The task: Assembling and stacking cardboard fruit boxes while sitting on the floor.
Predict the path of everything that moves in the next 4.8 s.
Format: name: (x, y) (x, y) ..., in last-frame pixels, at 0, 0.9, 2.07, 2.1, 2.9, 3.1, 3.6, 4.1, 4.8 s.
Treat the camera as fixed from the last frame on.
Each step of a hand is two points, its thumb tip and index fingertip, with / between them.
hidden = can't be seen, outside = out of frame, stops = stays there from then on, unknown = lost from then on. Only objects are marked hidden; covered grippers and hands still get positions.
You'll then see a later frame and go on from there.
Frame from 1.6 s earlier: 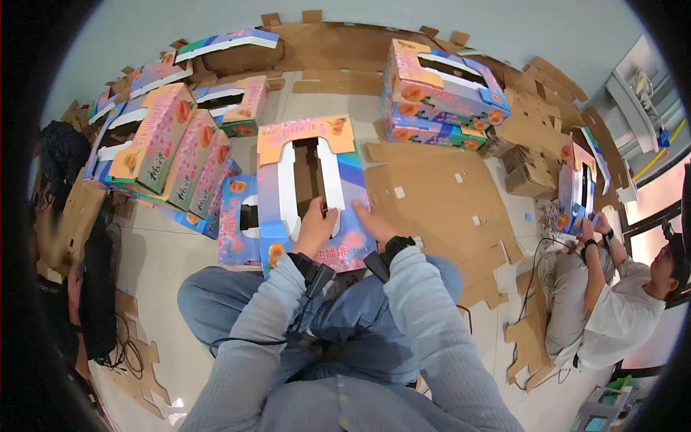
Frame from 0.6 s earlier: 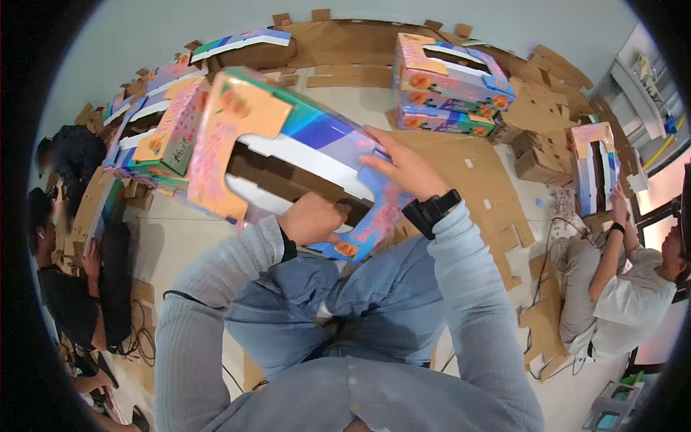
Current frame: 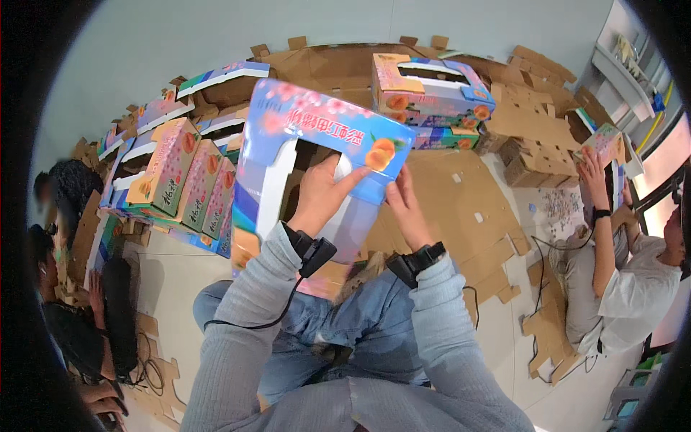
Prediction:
colorful peach-print cardboard box: (313, 178) (306, 191) (300, 193) (301, 191) (297, 200) (298, 199) (300, 204) (298, 213) (303, 211)
left hand: (365, 171)/(353, 165) (347, 197)/(348, 185) (338, 204)/(340, 185) (339, 202)/(341, 184) (335, 203)/(343, 189) (336, 202)/(344, 187) (326, 226)/(335, 199) (334, 254)/(340, 212) (340, 250)/(346, 215)
right hand: (386, 183)/(399, 160) (364, 207)/(385, 162) (355, 224)/(378, 168) (356, 223)/(379, 168) (351, 223)/(380, 172) (352, 222)/(382, 172) (386, 221)/(408, 152) (370, 264)/(389, 174) (374, 241)/(393, 163)

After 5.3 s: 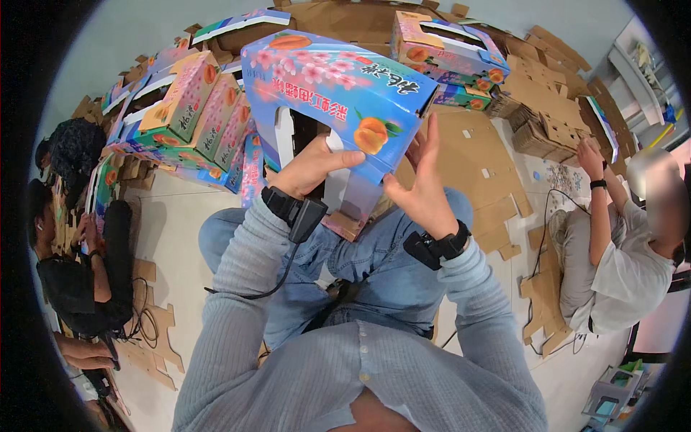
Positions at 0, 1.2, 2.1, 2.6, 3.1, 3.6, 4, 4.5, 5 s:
colorful peach-print cardboard box: (333, 124) (317, 131) (327, 120) (423, 109) (458, 137) (455, 134) (455, 127) stops
colorful peach-print cardboard box: (164, 106) (164, 106) (164, 106) (164, 106) (164, 106) (164, 106) (164, 106) (166, 103) (203, 90)
left hand: (360, 155)/(360, 120) (349, 165)/(359, 137) (361, 159)/(366, 136) (372, 164)/(370, 113) (356, 211)/(339, 175) (356, 214)/(342, 177) (355, 195)/(342, 156) (180, 113)/(161, 98) (214, 124)/(192, 102)
right hand: (383, 176)/(434, 118) (378, 186)/(410, 116) (372, 183)/(419, 120) (492, 130)/(491, 122) (502, 158)/(492, 159) (493, 157)/(483, 163) (473, 149)/(481, 141) (384, 174)/(386, 135) (328, 204)/(325, 170)

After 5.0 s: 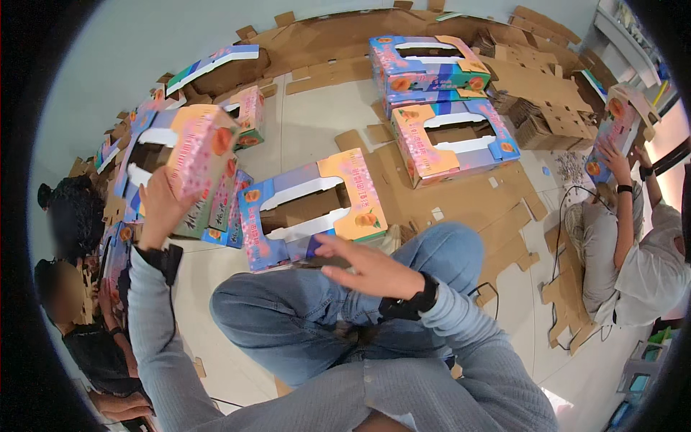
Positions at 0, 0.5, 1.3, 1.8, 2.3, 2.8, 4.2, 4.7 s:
colorful peach-print cardboard box: (178, 160) (312, 166) (318, 183) (317, 184) (318, 191) (332, 193) (314, 170) (312, 188)
left hand: (197, 196)/(170, 176) (325, 257)/(322, 217) (293, 203)/(273, 196) (294, 209)/(273, 204) (305, 222)/(299, 219) (274, 189)/(245, 171) (316, 224)/(291, 187) (335, 223)/(307, 210)
right hand: (327, 273)/(318, 235) (381, 184)/(384, 173) (367, 185)/(368, 190) (368, 188)/(375, 190) (375, 171)/(379, 165) (401, 169)/(412, 160) (368, 194)/(381, 196) (369, 159)/(376, 156)

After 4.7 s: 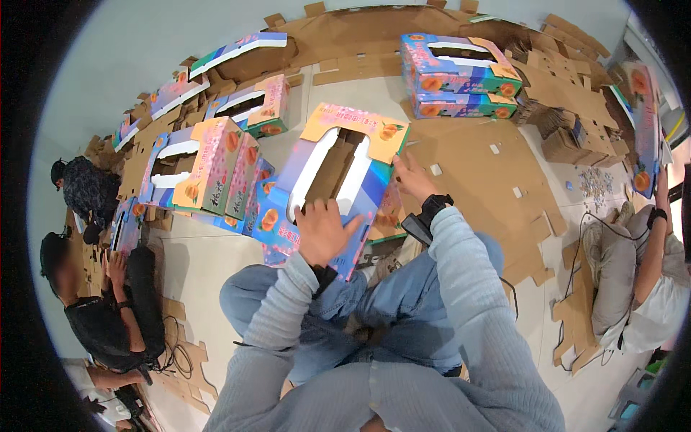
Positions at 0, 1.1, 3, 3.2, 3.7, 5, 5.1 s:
left hand: (356, 221)/(328, 206) (375, 152)/(370, 158) (405, 232)/(415, 229) (339, 216)/(338, 202) (280, 198)/(268, 198) (345, 239)/(319, 212) (346, 233)/(321, 205)
right hand: (396, 159)/(403, 156) (392, 157)/(395, 157) (370, 185)/(373, 161) (379, 192)/(392, 183) (356, 200)/(375, 208) (403, 192)/(411, 182) (403, 190)/(406, 186)

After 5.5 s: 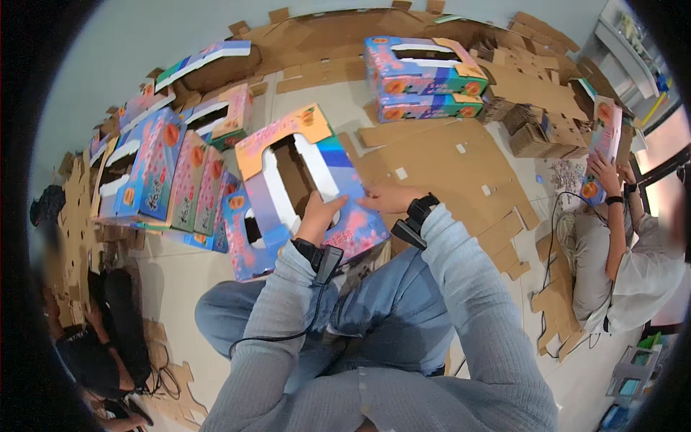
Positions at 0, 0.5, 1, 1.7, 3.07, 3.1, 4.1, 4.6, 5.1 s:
colorful peach-print cardboard box: (304, 186) (306, 185) (307, 183) (305, 186) (308, 189) (308, 188) (301, 207) (298, 200) (300, 209)
left hand: (345, 197)/(333, 192) (347, 192)/(346, 199) (345, 193)/(348, 198) (342, 201)/(344, 202) (309, 241)/(287, 223) (312, 240)/(287, 220) (241, 212)/(220, 201) (222, 224)/(215, 235) (219, 235)/(231, 240)
right hand: (360, 197)/(366, 197) (357, 196)/(365, 206) (357, 199)/(371, 207) (359, 203)/(370, 207) (355, 200)/(372, 174) (356, 198)/(373, 172) (366, 200)/(379, 196) (359, 186)/(367, 179) (442, 248)/(447, 221)

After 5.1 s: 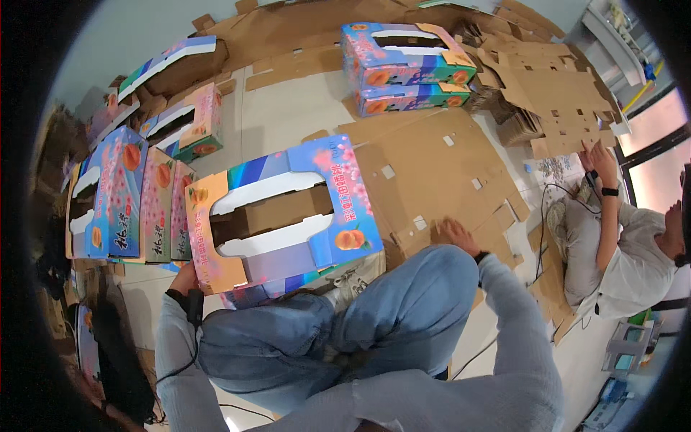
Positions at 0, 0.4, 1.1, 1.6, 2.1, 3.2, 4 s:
colorful peach-print cardboard box: (281, 216) (276, 218) (290, 210) (277, 205) (305, 201) (299, 213) (301, 176)
left hand: (198, 254)/(211, 257) (200, 262)/(209, 266) (208, 247)/(220, 252) (197, 248)/(207, 247) (239, 247)/(249, 247) (291, 242)/(284, 219) (376, 229)/(336, 168)
right hand: (435, 247)/(437, 219) (422, 255)/(430, 230) (393, 178)/(390, 189) (348, 168)/(333, 183) (375, 153)/(366, 166) (294, 291)/(287, 293) (379, 227)/(383, 201)

